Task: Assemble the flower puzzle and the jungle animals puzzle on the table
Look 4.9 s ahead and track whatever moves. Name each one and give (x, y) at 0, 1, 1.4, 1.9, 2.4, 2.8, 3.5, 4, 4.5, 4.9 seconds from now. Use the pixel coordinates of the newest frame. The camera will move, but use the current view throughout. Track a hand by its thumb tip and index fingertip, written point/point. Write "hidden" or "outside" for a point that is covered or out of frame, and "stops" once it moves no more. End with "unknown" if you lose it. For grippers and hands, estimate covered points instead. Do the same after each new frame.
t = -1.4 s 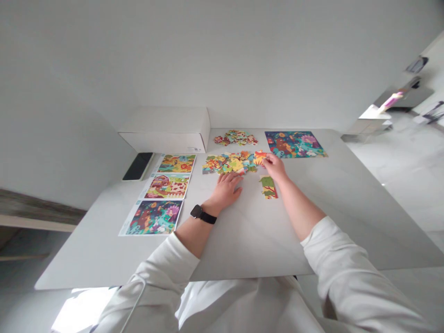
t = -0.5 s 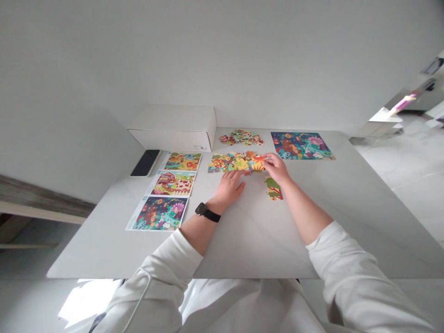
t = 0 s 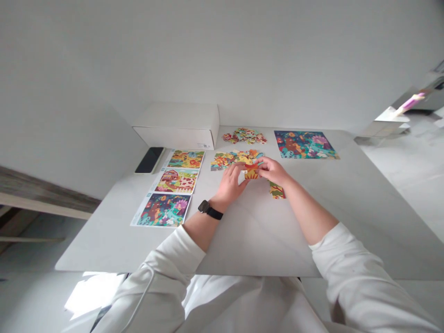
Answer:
orange and yellow striped puzzle piece: (252, 172) (265, 222) stops
green and blue puzzle piece: hidden hidden hidden (260, 165) (260, 164) (263, 164) (272, 164) (271, 166) stops
yellow patterned puzzle piece: hidden hidden hidden hidden hidden hidden (243, 163) (243, 163) (245, 166) (255, 164)
left hand: (248, 178)/(247, 169) (264, 232)/(271, 218) (264, 231)/(271, 219) (243, 179)/(234, 195) (236, 172)/(231, 189) (238, 174)/(234, 189) (240, 176)/(236, 190) (234, 176)/(234, 181) (235, 185)/(237, 178) (234, 184)/(236, 180)
right hand: (253, 172)/(253, 166) (282, 176)/(280, 168) (280, 177)/(278, 170) (278, 174)/(276, 169) (260, 170)/(257, 161) (263, 171)/(261, 159) (274, 171)/(270, 157) (251, 170)/(249, 162) (244, 172)/(243, 165) (258, 168)/(255, 161)

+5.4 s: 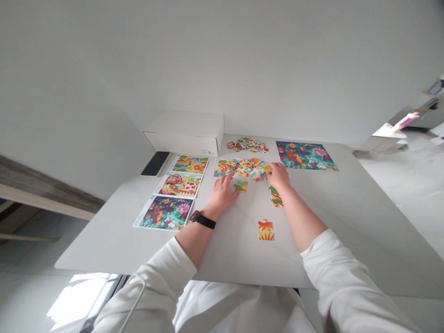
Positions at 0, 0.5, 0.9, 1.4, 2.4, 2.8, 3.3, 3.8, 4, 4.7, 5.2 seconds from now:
red and orange patterned puzzle piece: hidden hidden hidden hidden (223, 171) (224, 180) (221, 181) stops
left hand: (236, 192)/(234, 174) (237, 192)/(241, 181) (234, 184)/(238, 174) (230, 174)/(230, 167) (219, 176)/(225, 167) (216, 183)/(226, 176) (236, 174)/(239, 166) (248, 188)/(249, 180) (244, 186)/(248, 183) (250, 173)/(248, 168) (260, 178)/(253, 180)
right hand: (268, 172)/(266, 167) (269, 170)/(266, 166) (257, 178)/(257, 171) (263, 173)/(263, 171) (274, 169)/(270, 166) (270, 174)/(267, 170) (268, 173)/(265, 169) (266, 173)/(264, 168) (261, 178)/(258, 169) (262, 169)/(259, 156) (263, 176)/(264, 170)

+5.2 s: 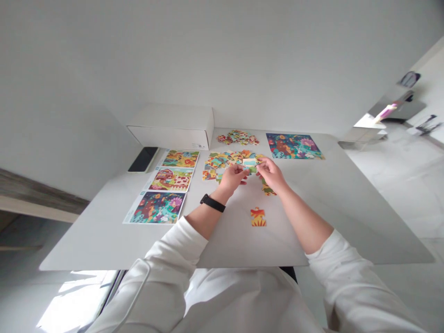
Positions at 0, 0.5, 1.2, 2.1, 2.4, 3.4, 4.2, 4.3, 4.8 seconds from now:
cream, teal and green puzzle piece: (250, 165) (254, 167) (253, 173) (258, 179) stops
left hand: (251, 169)/(244, 171) (247, 173)/(246, 166) (250, 180)/(251, 170) (254, 186)/(255, 179) (255, 185)/(256, 180) (255, 184)/(261, 181) (262, 199)/(261, 194) (262, 212)/(261, 204) (261, 227)/(259, 217)
right hand: (254, 167)/(255, 161) (257, 168)/(257, 171) (257, 170)/(255, 173) (267, 179)/(262, 177) (266, 179)/(261, 177) (265, 180)/(261, 177) (262, 183)/(259, 177) (262, 183)/(259, 178) (263, 186)/(261, 180)

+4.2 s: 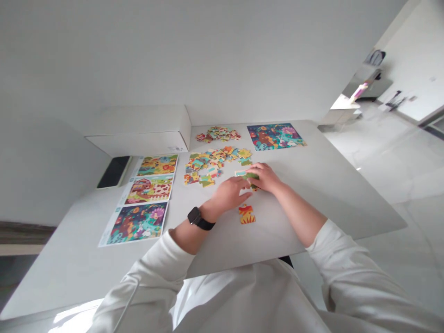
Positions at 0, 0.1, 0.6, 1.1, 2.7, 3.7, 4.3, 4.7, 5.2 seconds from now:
cream and blue puzzle piece: hidden hidden hidden hidden hidden hidden (207, 144) (200, 140) (220, 165)
left hand: (249, 195)/(248, 190) (251, 208)/(249, 200) (251, 223)/(248, 213) (229, 181)/(228, 179) (200, 168)/(197, 157) (210, 154)/(208, 149) (210, 155)/(207, 150) (194, 141)/(194, 139) (216, 161)/(213, 159)
right hand: (248, 179)/(244, 173) (248, 179)/(244, 173) (250, 181)/(247, 176) (250, 176)/(248, 173) (251, 171)/(248, 170) (253, 163)/(250, 164) (253, 164)/(249, 164) (253, 164)/(249, 165) (247, 166)/(244, 163)

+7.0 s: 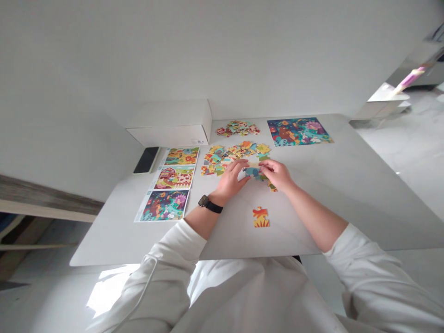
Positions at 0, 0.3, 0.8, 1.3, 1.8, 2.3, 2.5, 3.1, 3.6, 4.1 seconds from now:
left hand: (249, 176)/(250, 167) (248, 179)/(250, 172) (247, 180)/(250, 175) (247, 180)/(251, 175) (246, 179)/(250, 176) (245, 178)/(250, 177) (245, 178)/(250, 175) (213, 161)/(211, 148) (226, 166)/(227, 154) (226, 167)/(229, 154)
right hand: (260, 167)/(257, 165) (268, 164)/(263, 162) (263, 172)/(258, 171) (262, 172)/(258, 171) (258, 176)/(255, 176) (257, 177)/(256, 177) (257, 177)/(255, 177) (263, 170)/(257, 165) stops

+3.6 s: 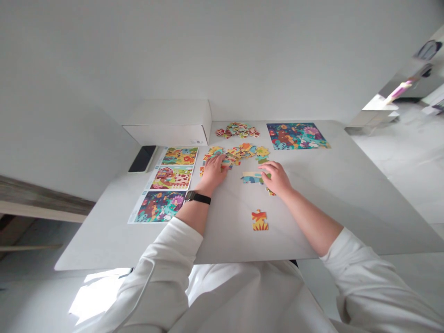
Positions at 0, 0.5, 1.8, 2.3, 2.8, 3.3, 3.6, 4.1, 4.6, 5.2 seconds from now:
cream, teal and red puzzle piece: (227, 165) (227, 166) (249, 174) (249, 175) (246, 178) (236, 179) (235, 180) (236, 179) (236, 180) (242, 177)
left hand: (225, 168)/(227, 156) (225, 169)/(228, 157) (247, 171)/(238, 171) (247, 179)/(243, 167) (248, 186)/(249, 175) (237, 184)/(241, 177) (237, 185)/(241, 181) (238, 185)/(241, 181) (235, 185)/(241, 181) (242, 184)/(246, 178)
right hand: (262, 173)/(256, 170) (262, 173)/(256, 171) (251, 175)/(254, 178) (252, 175)/(254, 174) (251, 177)/(250, 172) (261, 171)/(261, 162) (261, 172)/(259, 166) (261, 173)/(257, 167) (258, 179)/(255, 175) (266, 181)/(261, 176)

